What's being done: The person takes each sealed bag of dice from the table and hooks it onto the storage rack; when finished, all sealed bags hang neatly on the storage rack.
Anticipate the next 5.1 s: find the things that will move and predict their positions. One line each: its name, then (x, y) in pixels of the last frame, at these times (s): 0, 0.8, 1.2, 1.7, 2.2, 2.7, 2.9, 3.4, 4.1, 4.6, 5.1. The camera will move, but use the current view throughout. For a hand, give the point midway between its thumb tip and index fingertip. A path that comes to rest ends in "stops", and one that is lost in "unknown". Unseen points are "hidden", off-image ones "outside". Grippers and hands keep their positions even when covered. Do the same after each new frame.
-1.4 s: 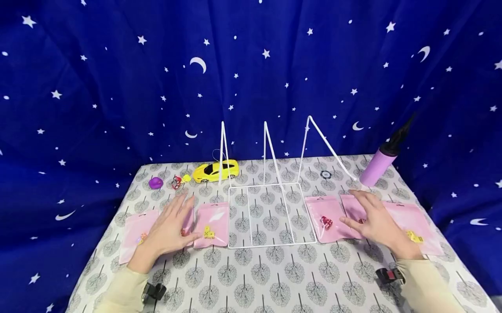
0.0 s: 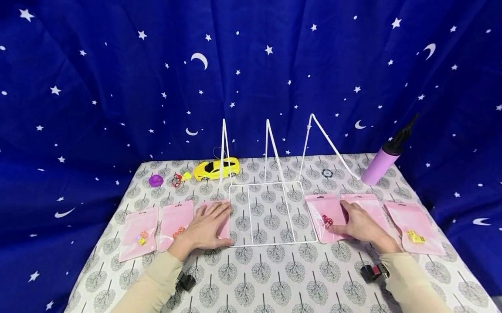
pink bag of red dice: (328, 217) (328, 217) (329, 216) (330, 214) (334, 216) (338, 223) (342, 225) (354, 222) (363, 211) (358, 206) (341, 185)
right hand: (343, 214) (346, 212) (349, 211) (351, 208) (358, 211) (367, 220) (373, 223) (387, 221) (396, 214) (388, 209) (368, 187)

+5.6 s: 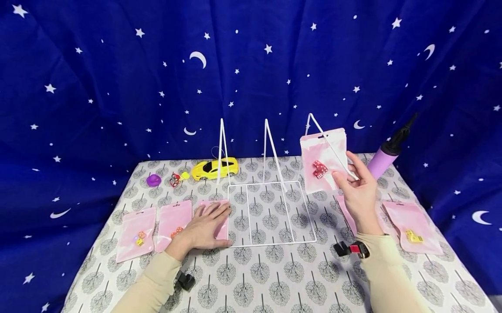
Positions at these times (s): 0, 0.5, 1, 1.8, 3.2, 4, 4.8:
pink bag of red dice: (325, 161) (313, 143) (313, 141) (310, 136) stops
pink bag of red dice: (351, 215) (351, 215) (351, 215) (351, 215) (360, 220) (361, 219) (365, 218)
right hand: (349, 164) (336, 147) (333, 149) (358, 184) (375, 211) (376, 212) (379, 207)

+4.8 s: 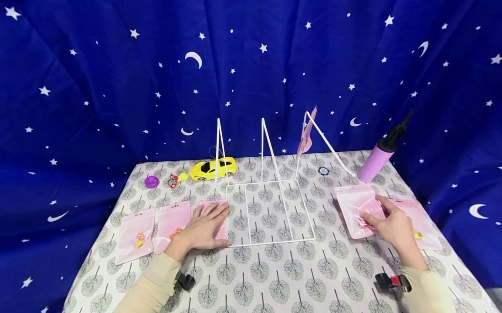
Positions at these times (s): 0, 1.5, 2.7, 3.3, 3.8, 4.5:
pink bag of red dice: (361, 211) (367, 231) (359, 206) (353, 201) (333, 177) (316, 150)
right hand: (377, 203) (390, 230) (383, 204) (375, 199) (354, 175) (332, 146)

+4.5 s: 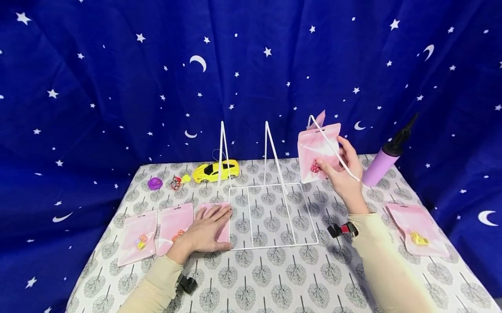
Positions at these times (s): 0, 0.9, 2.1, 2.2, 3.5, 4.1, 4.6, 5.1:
pink bag of yellow dice: (417, 230) (417, 230) (408, 229) (408, 230) (412, 231) (413, 232) (407, 230) (368, 229)
right hand: (336, 149) (356, 164) (412, 203) (414, 204) (429, 217) (431, 219) (424, 215) (383, 210)

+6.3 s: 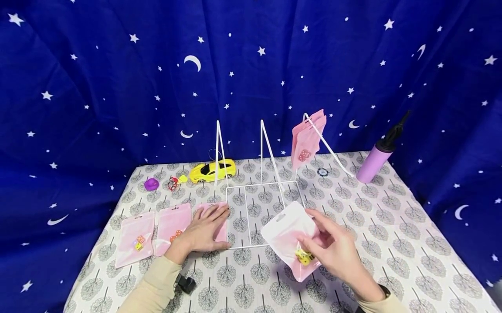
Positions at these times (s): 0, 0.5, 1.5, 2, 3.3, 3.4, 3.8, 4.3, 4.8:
pink bag of yellow dice: (296, 241) (291, 223) (279, 190) (270, 161) (265, 147) stops
right hand: (311, 225) (315, 210) (302, 179) (290, 149) (309, 182) (312, 187) (315, 208) (315, 219) (316, 221)

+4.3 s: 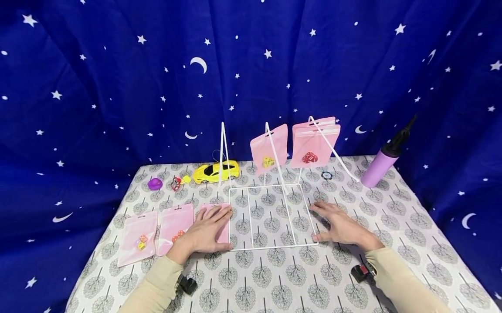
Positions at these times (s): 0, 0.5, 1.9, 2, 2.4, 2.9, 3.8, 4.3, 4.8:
pink bag of yellow dice: (214, 225) (214, 225) (218, 227) (219, 228) (219, 227) (219, 226) (253, 241) (279, 243) (283, 227)

